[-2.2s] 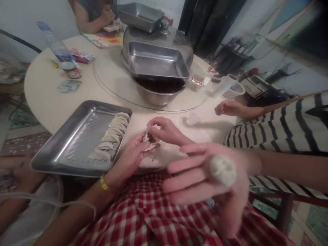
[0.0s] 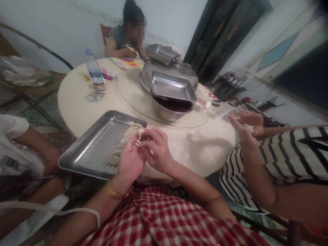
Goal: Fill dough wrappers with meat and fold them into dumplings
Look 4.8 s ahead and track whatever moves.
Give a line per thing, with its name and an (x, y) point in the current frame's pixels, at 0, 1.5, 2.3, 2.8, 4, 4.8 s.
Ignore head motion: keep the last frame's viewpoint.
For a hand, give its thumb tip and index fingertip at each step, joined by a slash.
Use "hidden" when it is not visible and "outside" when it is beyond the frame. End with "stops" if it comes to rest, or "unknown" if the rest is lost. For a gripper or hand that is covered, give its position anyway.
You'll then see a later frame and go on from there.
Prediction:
meat-filled dumpling wrapper: (141, 137) (146, 142) (146, 146) (151, 151) (158, 155) (133, 148)
left hand: (138, 138)/(141, 132) (138, 138)/(146, 129) (140, 139)/(145, 130) (146, 141)/(153, 134) (156, 147)/(160, 150) (129, 138)/(137, 129)
right hand: (143, 147)/(141, 146) (142, 155)/(142, 150) (159, 158)/(152, 154) (158, 160)/(154, 160) (155, 166)/(151, 147) (135, 147)/(131, 145)

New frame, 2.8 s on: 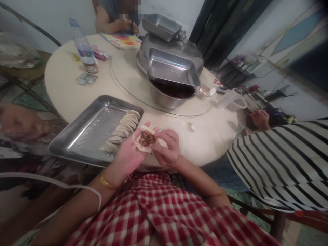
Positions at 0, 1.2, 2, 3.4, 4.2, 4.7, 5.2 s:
meat-filled dumpling wrapper: (147, 139) (153, 143) (124, 136) (146, 123) stops
left hand: (141, 129)/(149, 121) (150, 135)/(155, 139) (118, 124)/(129, 115) (137, 123)/(140, 121) (142, 120)/(144, 121) (142, 121)/(144, 120) (140, 122)/(141, 122)
right hand: (153, 149)/(148, 148) (149, 155)/(145, 135) (127, 134)/(123, 132) (144, 122)/(142, 122) stops

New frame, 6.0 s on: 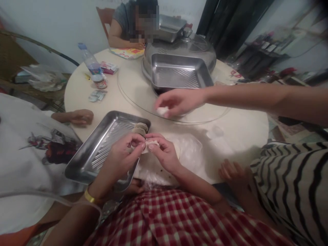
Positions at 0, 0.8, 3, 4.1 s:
left hand: (143, 143)/(144, 144) (144, 151)/(146, 151) (146, 145)/(148, 142) (141, 145)/(143, 147)
right hand: (148, 146)/(145, 145) (147, 146)/(147, 144) (152, 140)/(148, 139) (149, 144)/(146, 143)

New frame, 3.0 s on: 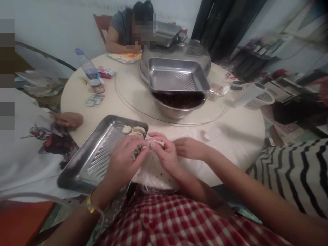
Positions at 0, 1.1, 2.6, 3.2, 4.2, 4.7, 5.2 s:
meat-filled dumpling wrapper: (154, 143) (151, 148) (149, 149) (146, 151) (137, 159) (137, 159) (139, 161)
left hand: (145, 148)/(147, 145) (140, 148)/(141, 151) (142, 153)/(142, 154) (139, 155)/(138, 156) (137, 157)/(134, 154) (137, 155)/(133, 155) (141, 159)/(137, 156)
right hand: (151, 143)/(147, 142) (147, 147)/(145, 146) (145, 148)/(144, 151) (146, 149)/(141, 147) (144, 157)/(143, 154) (147, 158)/(147, 156) (149, 162)/(146, 159)

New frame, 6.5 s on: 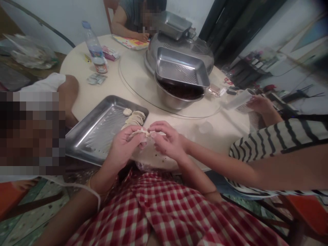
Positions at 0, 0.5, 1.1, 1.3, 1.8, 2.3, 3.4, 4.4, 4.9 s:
left hand: (144, 134)/(144, 132) (148, 136)/(146, 135) (147, 136)/(144, 134) (147, 135)/(144, 133) (146, 132)/(143, 132) (146, 132)/(143, 132) (148, 133)/(149, 131) stops
right hand: (151, 135)/(148, 134) (152, 131)/(151, 131) (151, 135)/(148, 138) (150, 137)/(147, 135) (151, 133)/(152, 136) (150, 135)/(148, 134) (154, 133)/(153, 137) (156, 137)/(155, 135) (157, 133)/(156, 137)

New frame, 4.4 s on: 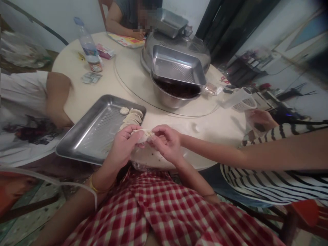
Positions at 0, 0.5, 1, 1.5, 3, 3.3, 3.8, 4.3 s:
meat-filled dumpling wrapper: (142, 137) (144, 136) (146, 136) (146, 136) (141, 136) (141, 137) (117, 135) (100, 136)
left hand: (146, 133)/(141, 132) (147, 133)/(143, 133) (149, 134)/(146, 133) (150, 135)/(147, 134) (144, 133)/(141, 132) (145, 134)/(141, 132) (122, 133)/(117, 130) (101, 130)/(98, 128)
right hand: (152, 137)/(151, 134) (154, 133)/(153, 137) (157, 134)/(154, 131) (155, 132)/(155, 134) (147, 135)/(144, 134) (148, 135)/(144, 133) unknown

